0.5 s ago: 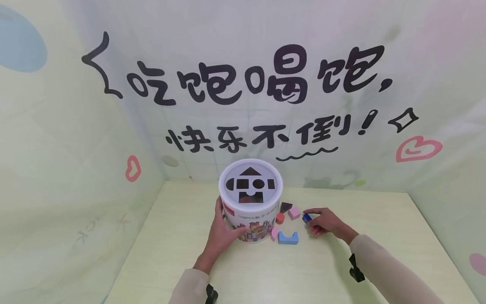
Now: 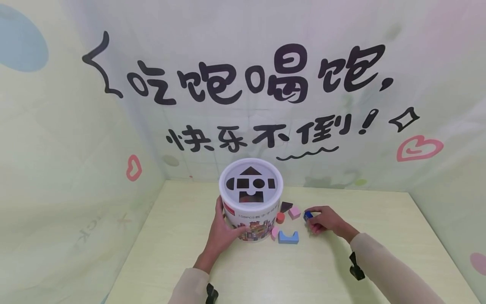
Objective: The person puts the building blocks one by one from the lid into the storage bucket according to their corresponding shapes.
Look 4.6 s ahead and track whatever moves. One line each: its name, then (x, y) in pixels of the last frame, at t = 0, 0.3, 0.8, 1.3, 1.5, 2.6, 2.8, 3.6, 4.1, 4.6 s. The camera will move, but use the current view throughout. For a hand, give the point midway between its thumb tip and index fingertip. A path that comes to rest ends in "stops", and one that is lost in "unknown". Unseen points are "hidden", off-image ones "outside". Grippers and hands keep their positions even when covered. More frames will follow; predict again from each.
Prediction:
dark blue letter block: (308, 216) (309, 211) (304, 204) (295, 201) (294, 202) (287, 202) (284, 200) (276, 184) (273, 177) (273, 176)
right hand: (299, 217) (299, 212) (294, 205) (285, 203) (284, 205) (278, 205) (275, 203) (266, 186) (264, 180) (263, 181)

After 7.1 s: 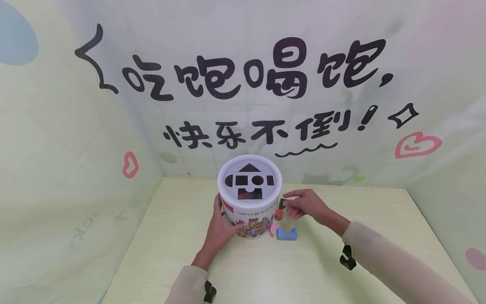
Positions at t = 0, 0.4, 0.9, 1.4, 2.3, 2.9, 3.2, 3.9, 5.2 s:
light blue arch block: (286, 236) (286, 236) (286, 236) (286, 236) (286, 237) (287, 238) (285, 235) (276, 236) (266, 212)
right hand: (276, 201) (280, 210) (281, 219) (282, 230) (280, 238) (282, 238) (280, 236) (272, 237) (264, 214)

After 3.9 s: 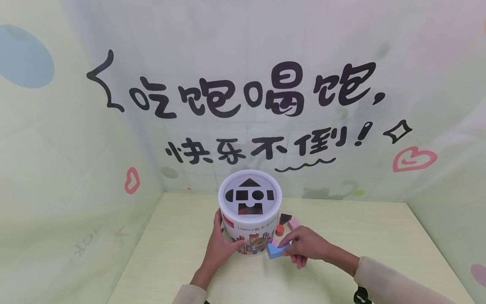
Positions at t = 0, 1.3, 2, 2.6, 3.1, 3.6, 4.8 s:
light blue arch block: (277, 251) (266, 227) (255, 213) (252, 209) (249, 208) hidden hidden
right hand: (273, 251) (264, 228) (252, 216) (248, 210) (244, 209) (245, 209) (271, 194)

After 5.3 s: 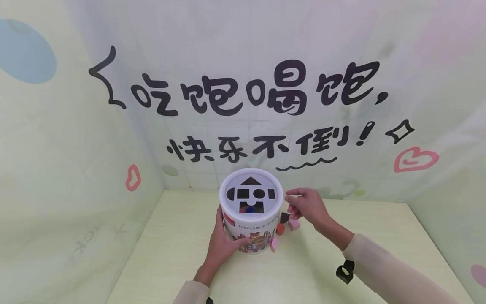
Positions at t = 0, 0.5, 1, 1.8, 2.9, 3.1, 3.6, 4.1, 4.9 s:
pink semicircle block: (274, 244) (274, 244) (274, 244) (274, 244) (276, 244) (276, 242) (277, 238) (278, 234) (278, 230)
right hand: (278, 197) (274, 212) (274, 223) (269, 237) (267, 245) (267, 243) (268, 240) (268, 234) (269, 231)

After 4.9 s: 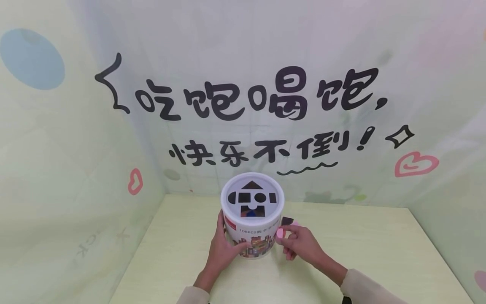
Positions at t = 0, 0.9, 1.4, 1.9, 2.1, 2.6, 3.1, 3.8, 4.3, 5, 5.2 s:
pink semicircle block: (279, 234) (274, 239) (266, 242) (257, 236) (252, 228) (249, 207) (250, 199) (239, 190) (233, 192) hidden hidden
right hand: (270, 235) (263, 242) (256, 245) (248, 239) (242, 231) (240, 210) (241, 201) (231, 193) (223, 196) (229, 192) (235, 190)

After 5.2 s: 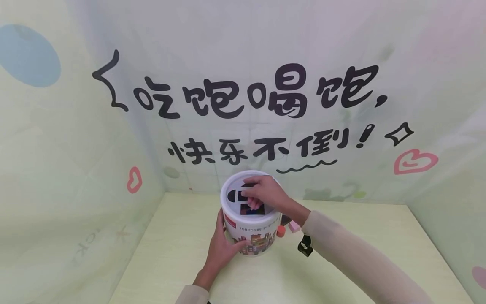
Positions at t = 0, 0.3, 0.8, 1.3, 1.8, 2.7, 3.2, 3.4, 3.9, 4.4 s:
right hand: (235, 188) (244, 185) (262, 180) (278, 181) (283, 194) (287, 214) (287, 221) (287, 223) (290, 227) (284, 228)

